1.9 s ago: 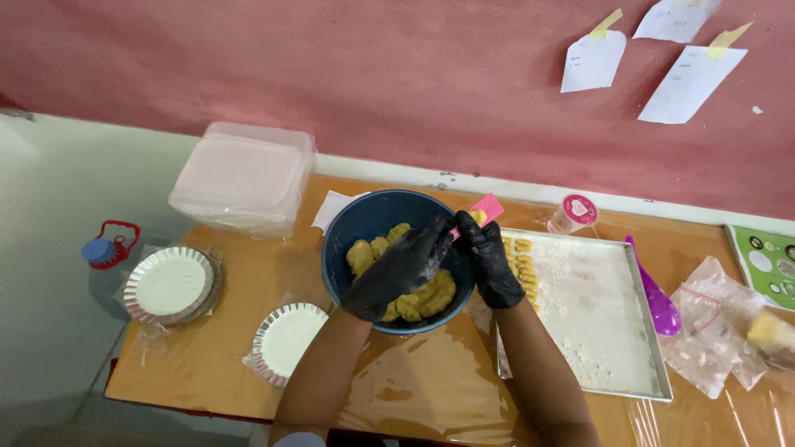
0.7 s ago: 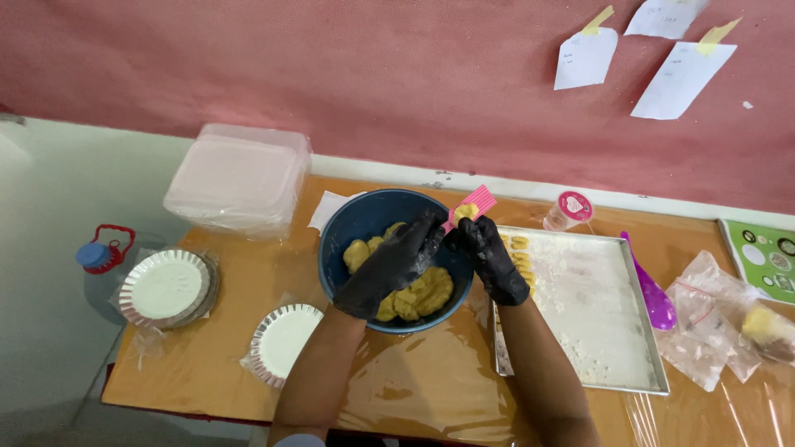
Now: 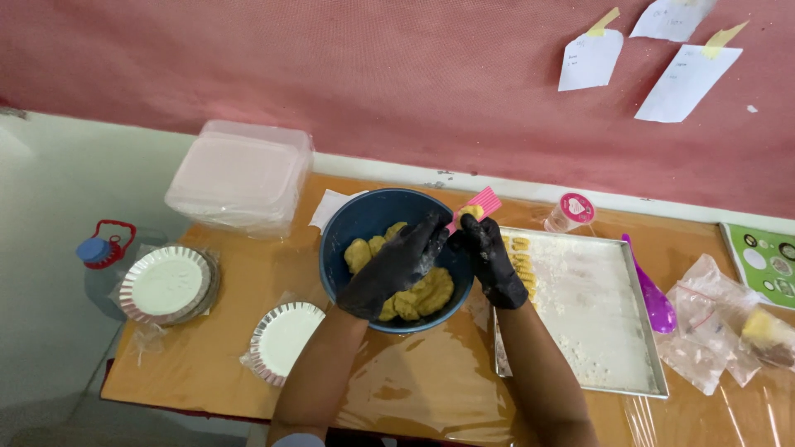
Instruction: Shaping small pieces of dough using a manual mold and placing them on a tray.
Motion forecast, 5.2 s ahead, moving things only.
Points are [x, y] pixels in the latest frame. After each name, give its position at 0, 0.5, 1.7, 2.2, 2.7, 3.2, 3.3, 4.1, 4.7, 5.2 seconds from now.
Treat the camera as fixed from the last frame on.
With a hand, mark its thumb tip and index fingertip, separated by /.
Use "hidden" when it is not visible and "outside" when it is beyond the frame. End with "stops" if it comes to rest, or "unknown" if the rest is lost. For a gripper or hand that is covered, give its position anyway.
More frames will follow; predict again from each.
pink ridged dough mold: [478, 206] [475, 204] [487, 209] [481, 207] [484, 211] [479, 209] [467, 196] [416, 197] [412, 206] [403, 215]
small yellow dough piece: [472, 212] [468, 211] [486, 213] [471, 215] [472, 220] [473, 214] [467, 197] [418, 200] [413, 209] [406, 219]
left hand: [446, 242]/[444, 211] [449, 243]/[451, 217] [451, 242]/[453, 209] [455, 234]/[451, 208] [454, 239]/[453, 214] [447, 244]/[454, 227] [437, 238]/[443, 220] [419, 200]/[413, 190] [424, 210]/[411, 183] [414, 212]/[403, 188]
right hand: [462, 216]/[460, 232] [459, 213]/[455, 222] [467, 204]/[465, 216] [478, 198]/[472, 199] [479, 202]/[474, 205] [481, 197]/[468, 209] [476, 198]/[465, 211] [415, 239]/[411, 242] [412, 237]/[409, 249] [403, 248]/[403, 259]

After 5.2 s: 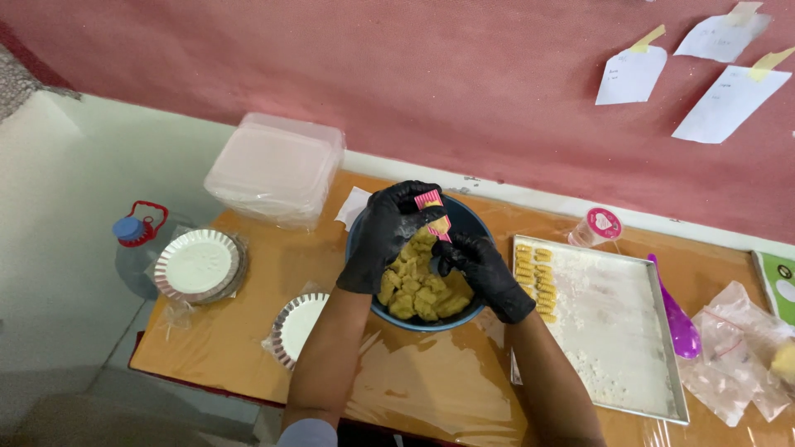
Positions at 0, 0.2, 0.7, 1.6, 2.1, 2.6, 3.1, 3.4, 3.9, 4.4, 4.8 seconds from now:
left hand: [446, 211]/[436, 188] [443, 208]/[434, 194] [453, 202]/[441, 184] [442, 197]/[432, 191] [443, 196]/[432, 184] [443, 196]/[436, 185] [432, 191]/[427, 189] [436, 190]/[428, 196] [445, 198]/[432, 196] [453, 201]/[446, 200] [453, 208]/[449, 207]
right hand: [431, 245]/[429, 256] [434, 246]/[431, 248] [435, 242]/[430, 248] [449, 235]/[443, 240] [448, 235]/[443, 243] [445, 234]/[442, 238] [441, 238]/[436, 247] stops

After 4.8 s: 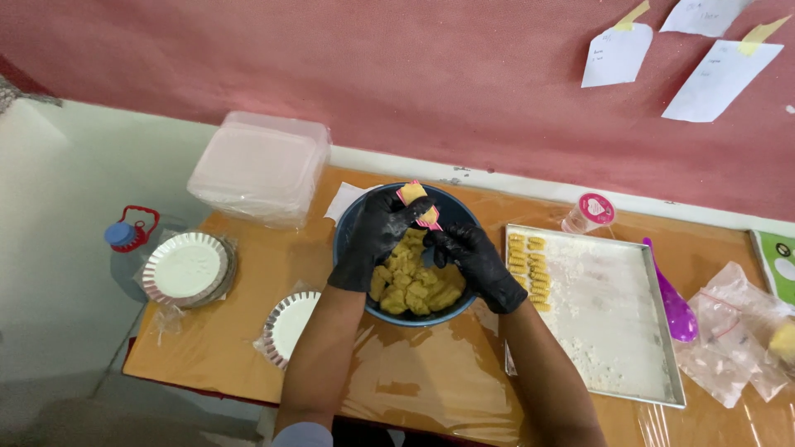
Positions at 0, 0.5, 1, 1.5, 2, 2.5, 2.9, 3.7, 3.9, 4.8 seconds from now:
left hand: [438, 201]/[435, 201] [439, 202]/[436, 204] [438, 205]/[434, 203] [442, 211]/[437, 200] [442, 212]/[437, 205] [447, 217]/[441, 201] [434, 201]/[429, 190] [426, 196]/[415, 178] [432, 198]/[419, 170] [416, 184]/[410, 172]
right hand: [427, 232]/[424, 246] [429, 229]/[426, 238] [433, 227]/[428, 230] [434, 226]/[429, 230] [438, 226]/[433, 233] [439, 226]/[435, 233] [442, 226]/[438, 225] [437, 224]/[431, 230] stops

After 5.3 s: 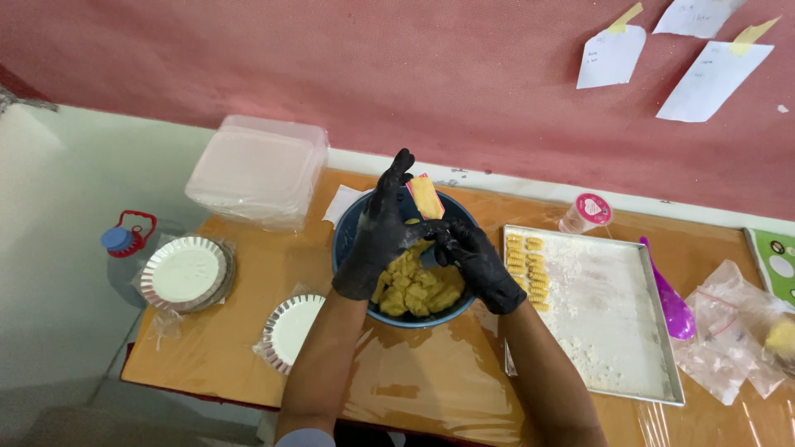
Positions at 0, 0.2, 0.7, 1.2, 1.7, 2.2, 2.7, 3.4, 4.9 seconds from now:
pink ridged dough mold: [425, 199] [426, 198] [421, 200] [420, 202] [417, 205] [415, 208] [414, 209] [441, 191] [440, 235]
small yellow dough piece: [425, 197] [425, 195] [421, 197] [418, 197] [416, 198] [409, 194] [407, 193] [442, 180] [458, 230]
left hand: [445, 221]/[405, 151] [445, 220]/[407, 151] [442, 219]/[399, 151] [433, 218]/[388, 150] [434, 220]/[394, 152] [422, 200]/[383, 154] [421, 201]/[384, 154] [438, 210]/[431, 196] [416, 241]/[422, 218]
right hand: [436, 235]/[429, 224] [431, 232]/[424, 221] [433, 238]/[424, 226] [428, 239]/[421, 236] [431, 239]/[424, 231] [430, 244]/[426, 231] [430, 244]/[423, 234] [409, 238]/[418, 223] [443, 237]/[454, 216]

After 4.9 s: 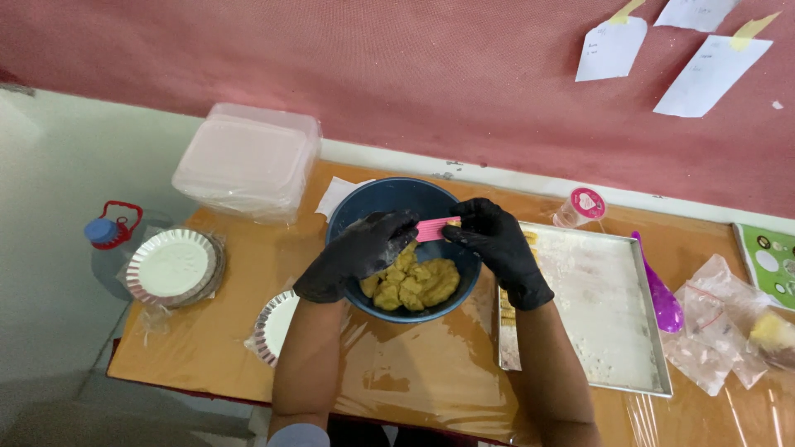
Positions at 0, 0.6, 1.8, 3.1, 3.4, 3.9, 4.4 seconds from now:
pink ridged dough mold: [436, 228] [431, 222] [436, 209] [414, 202] [403, 192] [391, 169] [386, 160]
small yellow dough piece: [455, 223] [456, 220] [543, 278] [524, 301] [516, 310] [516, 310] hidden
left hand: [412, 235]/[418, 211] [404, 230]/[409, 205] [409, 220]/[411, 201] [392, 212]/[393, 195] [384, 208]/[382, 189] [382, 197]/[369, 167] [418, 194]/[414, 187]
right hand: [439, 231]/[450, 210] [459, 222]/[462, 207] [540, 285]/[547, 265] [531, 313]/[532, 303] [506, 272]/[503, 259] [416, 281]/[406, 261] [448, 221]/[455, 190]

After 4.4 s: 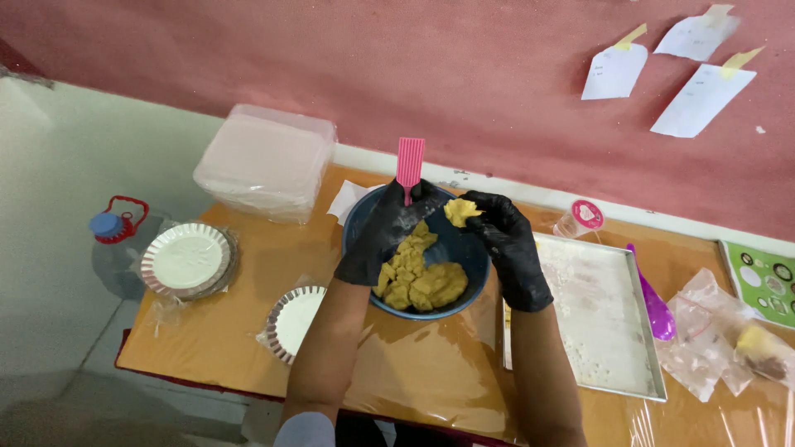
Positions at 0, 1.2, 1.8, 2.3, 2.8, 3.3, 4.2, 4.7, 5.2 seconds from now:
pink ridged dough mold: [410, 163] [445, 201] [449, 214] [436, 205] [414, 182] [410, 178] [437, 189] [460, 200] [463, 210]
small yellow dough piece: [461, 211] [471, 214] [474, 221] [470, 220] [473, 217] [471, 221] [468, 231] [493, 215] [471, 214]
left hand: [439, 196]/[434, 189] [457, 225]/[447, 206] [458, 230]/[448, 204] [451, 223]/[434, 206] [449, 206]/[434, 197] [441, 200]/[433, 184] [460, 231]/[430, 228] [436, 239]/[449, 217] [437, 249]/[442, 205]
right hand: [468, 221]/[475, 193] [456, 226]/[469, 199] [459, 230]/[468, 211] [467, 227]/[473, 214] [470, 221]/[477, 212] [457, 247]/[445, 232] [470, 244]/[471, 219] [485, 221]/[496, 206] [473, 219]/[473, 198]

